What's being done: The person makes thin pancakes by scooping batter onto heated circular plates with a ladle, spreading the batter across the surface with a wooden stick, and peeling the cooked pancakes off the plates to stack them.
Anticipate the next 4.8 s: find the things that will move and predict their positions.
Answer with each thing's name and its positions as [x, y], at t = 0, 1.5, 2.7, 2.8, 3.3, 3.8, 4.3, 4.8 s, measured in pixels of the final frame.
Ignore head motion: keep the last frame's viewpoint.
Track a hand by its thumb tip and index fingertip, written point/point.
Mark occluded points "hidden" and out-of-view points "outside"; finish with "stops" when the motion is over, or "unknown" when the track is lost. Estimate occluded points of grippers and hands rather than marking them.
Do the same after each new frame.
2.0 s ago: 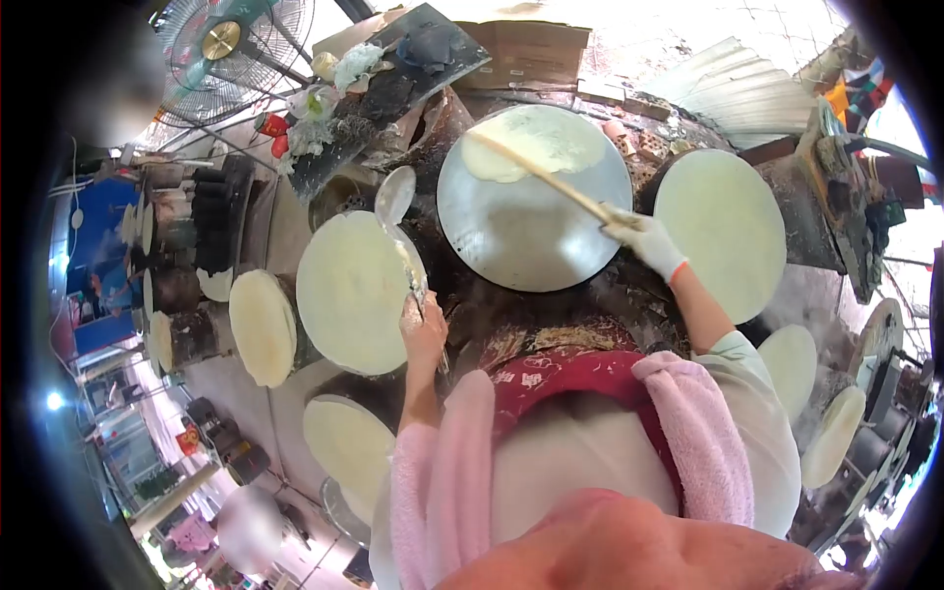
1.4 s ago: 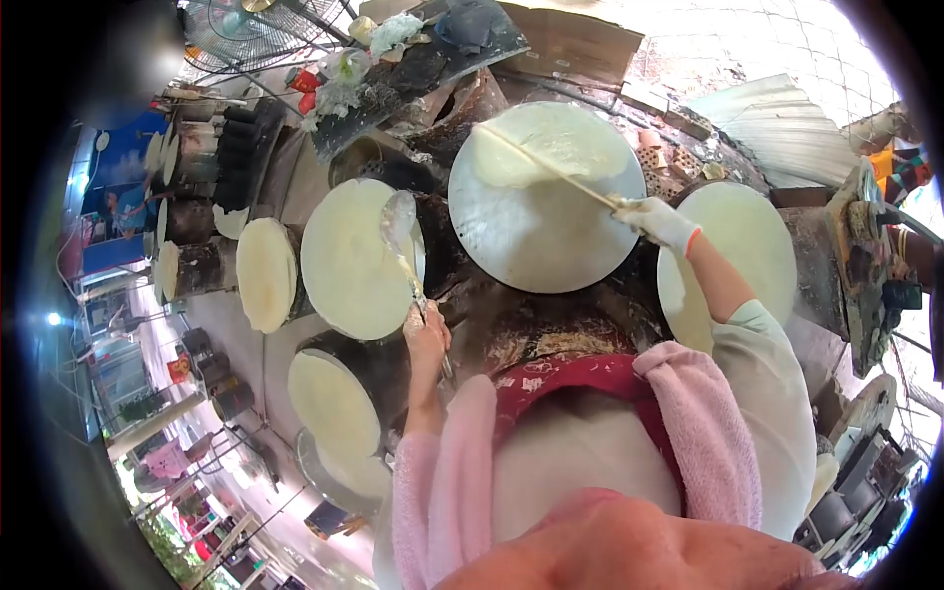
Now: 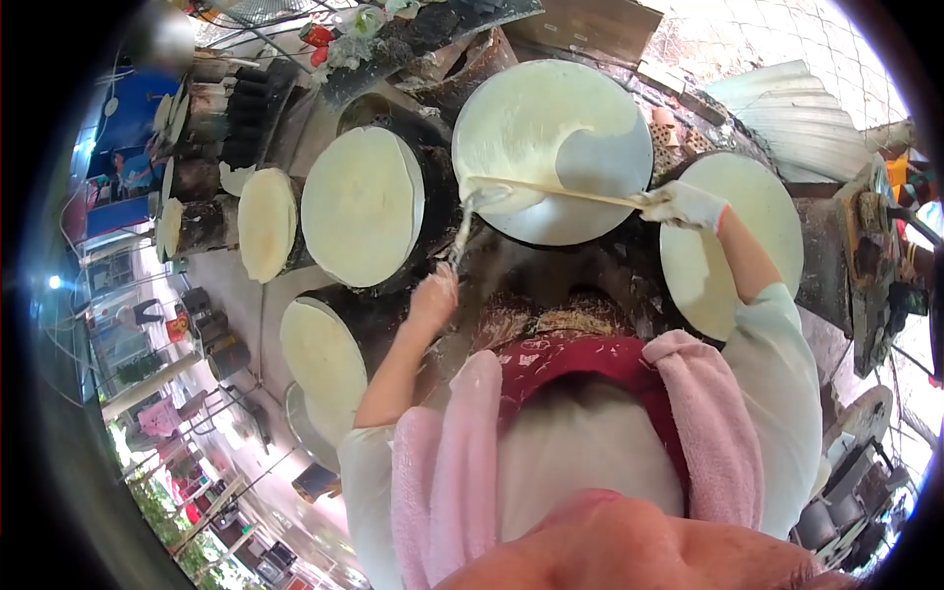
metal ladle: [463, 232] [410, 282] [478, 252] [488, 232] [545, 161] [485, 180] [521, 222] [624, 525]
long flat wooden stick: [563, 193] [553, 230] [618, 235] [646, 211] [578, 253] [580, 259] [586, 298] [690, 528]
left hand: [456, 274]/[444, 274] [429, 321]/[435, 323] [486, 291]/[489, 295] [497, 266]/[497, 273] [545, 172]/[541, 177] [479, 198]/[487, 201] [497, 269]/[492, 273] [609, 519]/[601, 527]
right hand: [643, 217]/[635, 206] [586, 282]/[597, 282] [625, 279]/[620, 272] [636, 270]/[631, 268] [577, 285]/[576, 277] [564, 276]/[571, 263] [567, 359]/[587, 344] [639, 523]/[649, 536]

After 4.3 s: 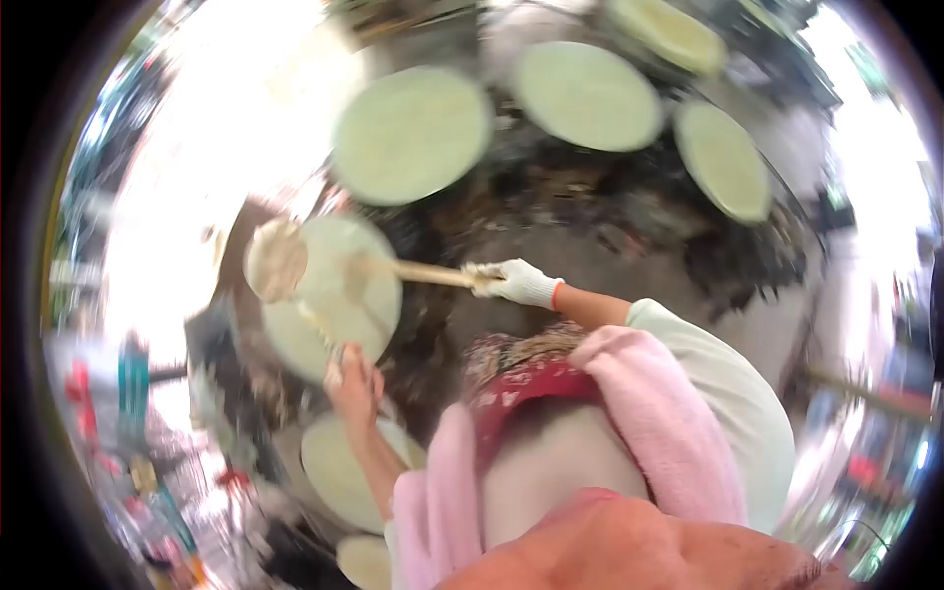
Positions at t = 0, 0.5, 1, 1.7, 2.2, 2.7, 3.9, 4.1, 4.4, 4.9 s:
metal ladle: [313, 320] [666, 199] [730, 150] [674, 61] [651, 36] [714, 63] [724, 136] [724, 148] [711, 153] [726, 176]
long flat wooden stick: [428, 273] [708, 133] [720, 96] [746, 64] [759, 47] [740, 45] [775, 181] [757, 169] [753, 168] [751, 163]
thin round pancake: [723, 159] [723, 159] [750, 168] [769, 37] [681, 28] [702, 50] stops
left hand: [352, 345]/[361, 350] [650, 219]/[667, 228] [724, 160]/[736, 171] [667, 67]/[678, 79] [648, 39]/[657, 54] [716, 75]/[724, 86] [731, 168]/[728, 162] [732, 178]/[726, 176] [721, 187]/[717, 183] [739, 204]/[737, 208]
right hand: [487, 290]/[482, 272] [712, 194]/[730, 180] [741, 154]/[743, 142] [780, 6]/outside [728, 49]/[733, 51] [734, 66]/[741, 69] [779, 220]/[774, 216] [774, 213]/[769, 208] [770, 205]/[762, 199] [778, 196]/[769, 189]

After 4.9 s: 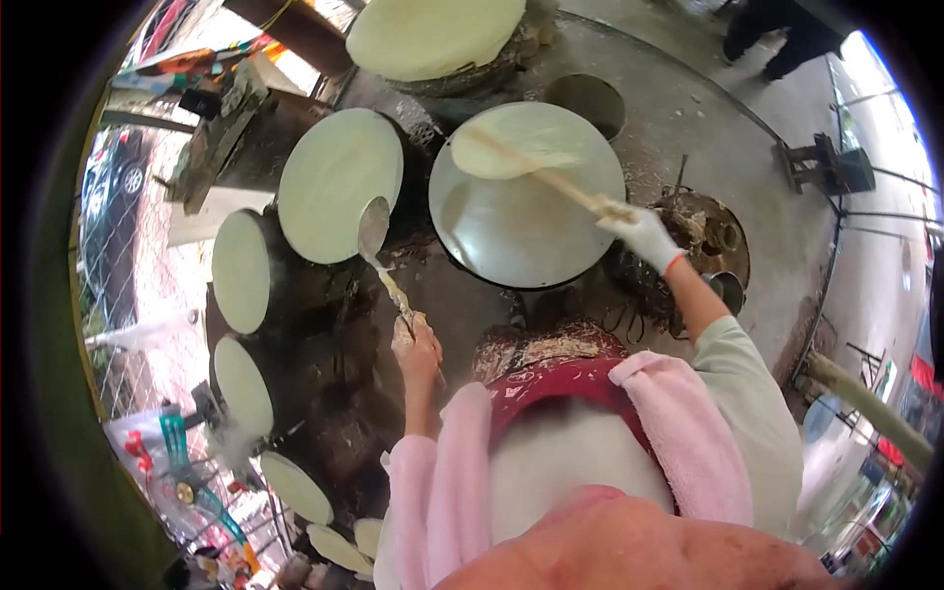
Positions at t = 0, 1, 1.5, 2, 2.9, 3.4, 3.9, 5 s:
metal ladle: [391, 285] [400, 331] [411, 272] [474, 310] [385, 375] [436, 384] [463, 383] [528, 197]
long flat wooden stick: [546, 176] [518, 199] [539, 215] [559, 250] [491, 266] [558, 250] [591, 203] [615, 235]
left hand: [420, 315]/[424, 317] [424, 357]/[424, 362] [429, 301]/[419, 306] [474, 350]/[462, 351] [411, 407]/[413, 403] [467, 410]/[468, 406] [499, 411]/[500, 409] [537, 215]/[538, 228]
right hand: [604, 218]/[601, 202] [605, 214]/[593, 202] [625, 209]/[610, 197] [638, 262]/[624, 245] [534, 314]/[540, 313] [606, 298]/[613, 291] [638, 246]/[640, 227] [654, 282]/[645, 270]

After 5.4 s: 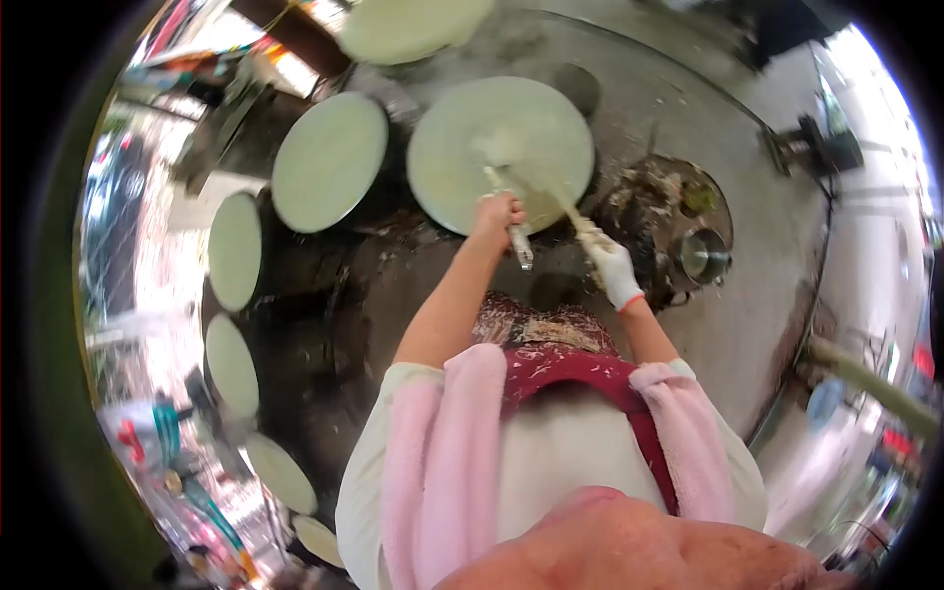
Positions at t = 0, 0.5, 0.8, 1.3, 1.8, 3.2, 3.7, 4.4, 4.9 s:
metal ladle: [501, 189] [453, 224] [392, 342] [370, 550] outside outside outside [484, 544] [497, 532]
long flat wooden stick: [563, 204] [570, 173] [559, 172] [340, 437] [351, 563] outside [346, 554] [413, 547] [477, 500]
thin round pancake: [374, 536] [374, 536] [374, 536] [374, 536] [374, 536] [326, 580] [328, 563] [343, 570] [343, 570]
left hand: [514, 191]/[513, 195] [456, 260]/[470, 255] [394, 355]/[412, 350] [379, 552]/[385, 544] outside outside outside [498, 541]/[498, 540] [498, 531]/[497, 525]
right hand: [586, 238]/[579, 235] [597, 215]/[592, 211] [587, 237]/[587, 223] [387, 435]/[383, 418] [343, 534]/[335, 533] [322, 583]/[325, 586] [328, 546]/[332, 551] [407, 538]/[394, 531] [468, 487]/[466, 473]

